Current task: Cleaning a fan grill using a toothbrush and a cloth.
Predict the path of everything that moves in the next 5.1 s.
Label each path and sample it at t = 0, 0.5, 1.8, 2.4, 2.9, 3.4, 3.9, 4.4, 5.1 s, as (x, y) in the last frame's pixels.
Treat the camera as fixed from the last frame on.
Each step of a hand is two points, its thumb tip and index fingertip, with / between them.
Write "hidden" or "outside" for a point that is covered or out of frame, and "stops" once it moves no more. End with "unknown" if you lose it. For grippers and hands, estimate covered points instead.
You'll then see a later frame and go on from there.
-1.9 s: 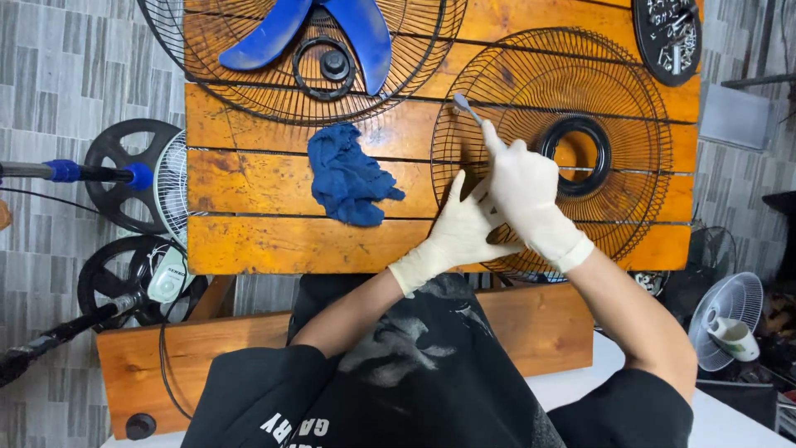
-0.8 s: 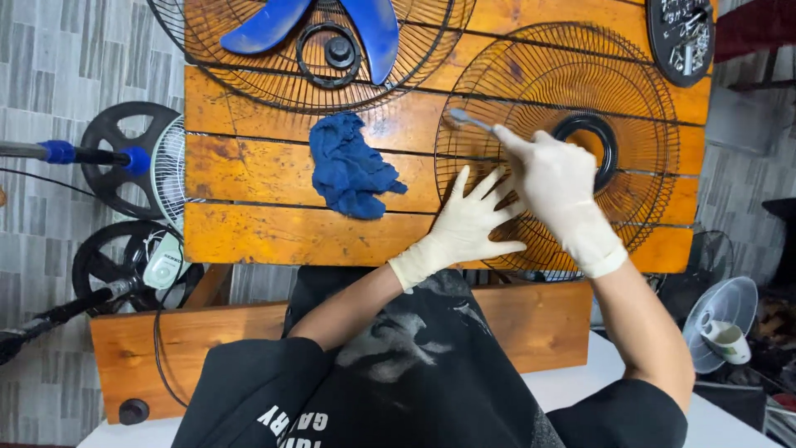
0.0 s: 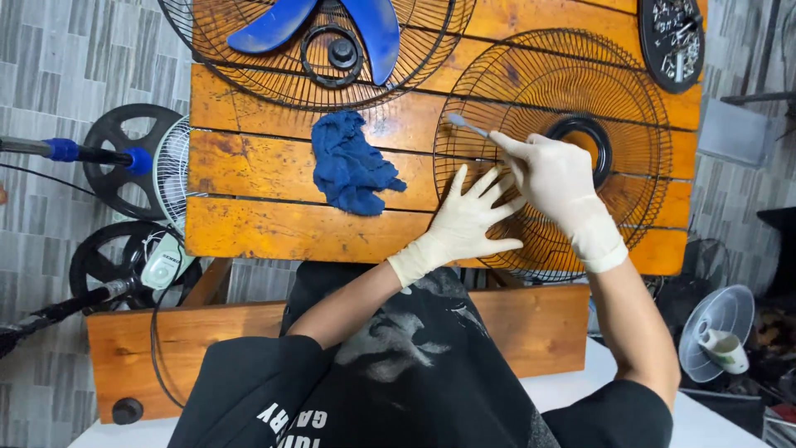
light blue toothbrush: (483, 133) (478, 134) (487, 145) (486, 152) (499, 151) (478, 159) (475, 172) (528, 190) (417, 197)
blue cloth: (352, 163) (352, 163) (352, 163) (352, 163) (352, 163) (352, 163) (352, 163) (352, 163) (331, 181)
left hand: (525, 246)/(521, 203) (523, 246)/(518, 203) (524, 244)/(515, 203) (524, 243)/(518, 201) (524, 244)/(520, 200) (523, 244)/(521, 200) (523, 242)/(521, 198) (385, 187)/(373, 173) (295, 147)/(308, 166)
right hand: (512, 154)/(494, 140) (510, 151)/(493, 137) (511, 167)/(494, 148) (510, 169)/(495, 155) (523, 168)/(509, 153) (505, 174)/(495, 160) (503, 181)/(492, 168) (542, 218)/(534, 190) (426, 224)/(413, 221)

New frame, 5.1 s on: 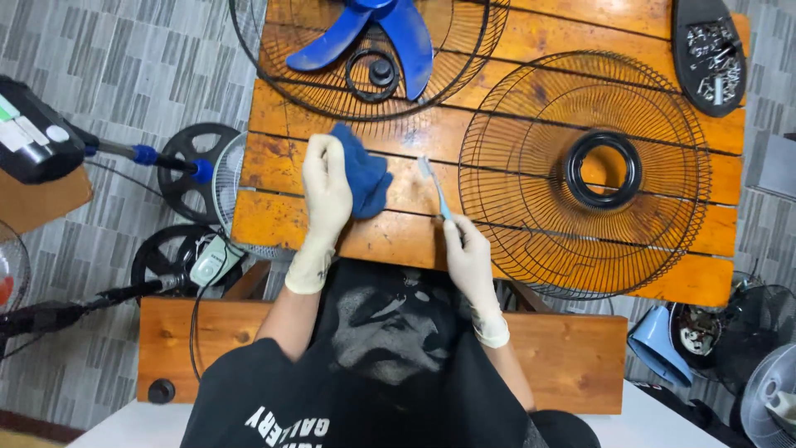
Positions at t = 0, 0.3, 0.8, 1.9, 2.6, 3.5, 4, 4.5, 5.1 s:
light blue toothbrush: (442, 199) (418, 228) (427, 246) (575, 162) (530, 196) (492, 193) (491, 195) (525, 234) (497, 215)
blue cloth: (361, 172) (379, 171) (422, 193) (359, 165) stops
left hand: (332, 139)/(341, 158) (382, 153)/(383, 161) (418, 195)/(417, 164) (410, 197)/(410, 173) (528, 286)/(537, 245) (526, 286)/(527, 251) (527, 285)/(521, 250) (509, 275)/(503, 253) (472, 225)/(464, 197)
right hand: (448, 225)/(436, 221) (432, 242)/(421, 242) (435, 243)/(420, 260) (534, 200)/(571, 204) (534, 213)/(549, 224) (506, 211)/(499, 188) (508, 216)/(503, 198) (541, 254)/(529, 231) (515, 233)/(504, 214)

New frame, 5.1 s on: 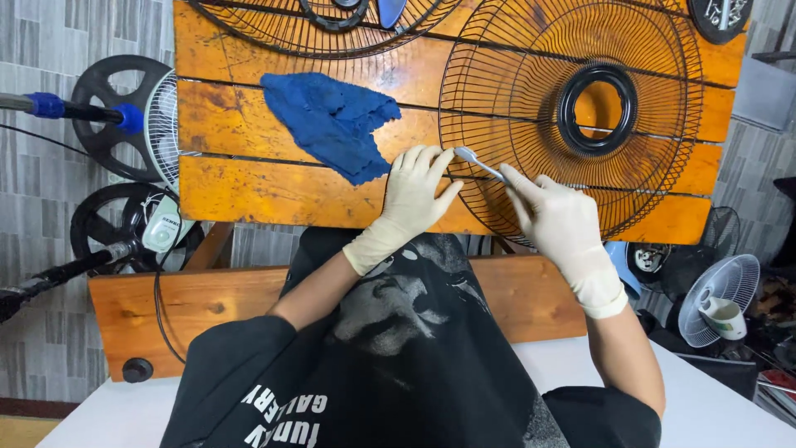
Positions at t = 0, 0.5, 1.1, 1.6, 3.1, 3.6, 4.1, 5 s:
light blue toothbrush: (494, 173) (490, 137) (490, 119) (486, 115) (492, 77) (500, 59) (521, 78) (527, 101)
right hand: (513, 193)/(501, 172) (504, 158)/(497, 138) (500, 144)/(500, 121) (494, 140)/(495, 119) (500, 113)/(498, 86) (510, 94)/(507, 67) (533, 107)/(519, 81) (541, 108)/(531, 91)

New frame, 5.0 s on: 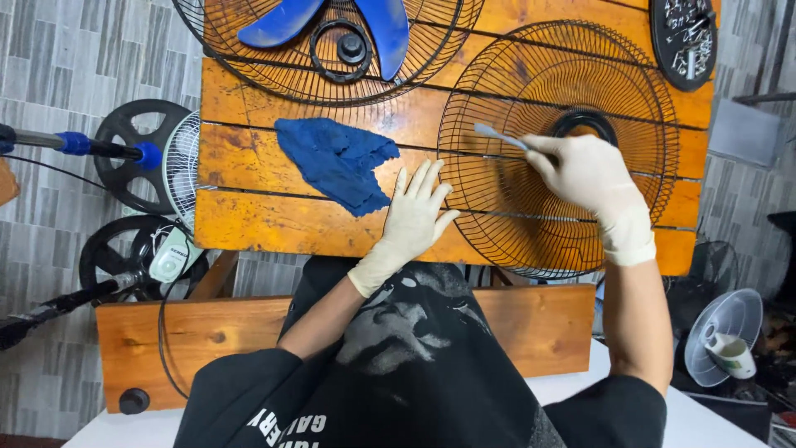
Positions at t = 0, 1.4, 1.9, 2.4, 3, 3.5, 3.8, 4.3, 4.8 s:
light blue toothbrush: (515, 143) (492, 153) (516, 108) (508, 110) (492, 137) (478, 162) (477, 201) (481, 201) (476, 192)
right hand: (527, 149)/(518, 134) (514, 154)/(507, 144) (527, 113)/(524, 104) (522, 117)/(516, 106) (507, 146)/(505, 139) (489, 181)/(492, 171) (487, 215)/(489, 202) (485, 219)/(489, 208) (481, 208)/(484, 197)

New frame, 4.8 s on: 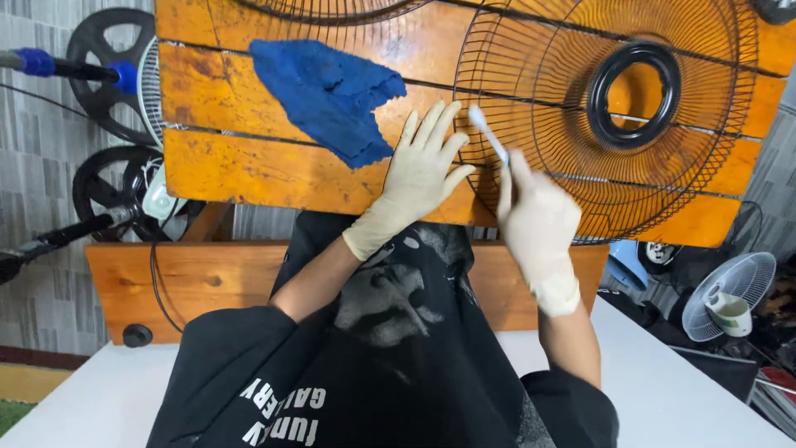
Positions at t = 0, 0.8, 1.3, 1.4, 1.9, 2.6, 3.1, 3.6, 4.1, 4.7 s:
light blue toothbrush: (499, 148) (657, 102) (622, 74) (623, 71) (469, 153) (397, 179) (389, 177) (381, 193) (402, 193) (505, 174)
blue cloth: (328, 96) (328, 96) (328, 96) (328, 96) (336, 100) (363, 119) (261, 119) (347, 142) (355, 146) (326, 126)
left hand: (476, 166)/(463, 138) (477, 168)/(461, 145) (474, 234)/(469, 203) (478, 252)/(478, 219) (322, 116)/(301, 106) (375, 149)/(353, 116) (226, 99)/(226, 91) (373, 159)/(344, 103) (331, 107)/(341, 110) (542, 261)/(550, 236)
right hand: (503, 169)/(508, 155) (642, 140)/(637, 132) (625, 100)/(606, 108) (627, 95)/(611, 105) (480, 172)/(471, 166) (405, 173)/(379, 168) (401, 193)/(384, 194) (389, 198)/(370, 203) (418, 214)/(400, 210) (517, 202)/(516, 173)

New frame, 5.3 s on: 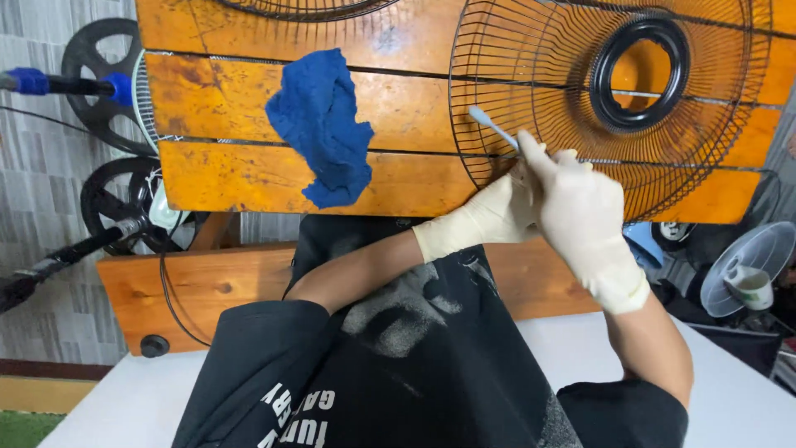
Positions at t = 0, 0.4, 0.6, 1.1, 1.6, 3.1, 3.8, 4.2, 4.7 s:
light blue toothbrush: (510, 139) (508, 108) (507, 71) (514, 60) (525, 65) (529, 81) (517, 92) (532, 101) (522, 114)
left hand: (561, 246)/(568, 219) (568, 228)/(567, 200) (567, 230)/(566, 202) (564, 223)/(567, 202) (553, 229)/(587, 193) stops
right hand: (531, 167)/(519, 134) (519, 137)/(522, 98) (516, 106)/(522, 67) (525, 99)/(527, 58) (548, 80)/(543, 59) (552, 90)/(538, 72) (544, 100)/(530, 82) (560, 107)/(544, 88) (549, 118)/(536, 100)

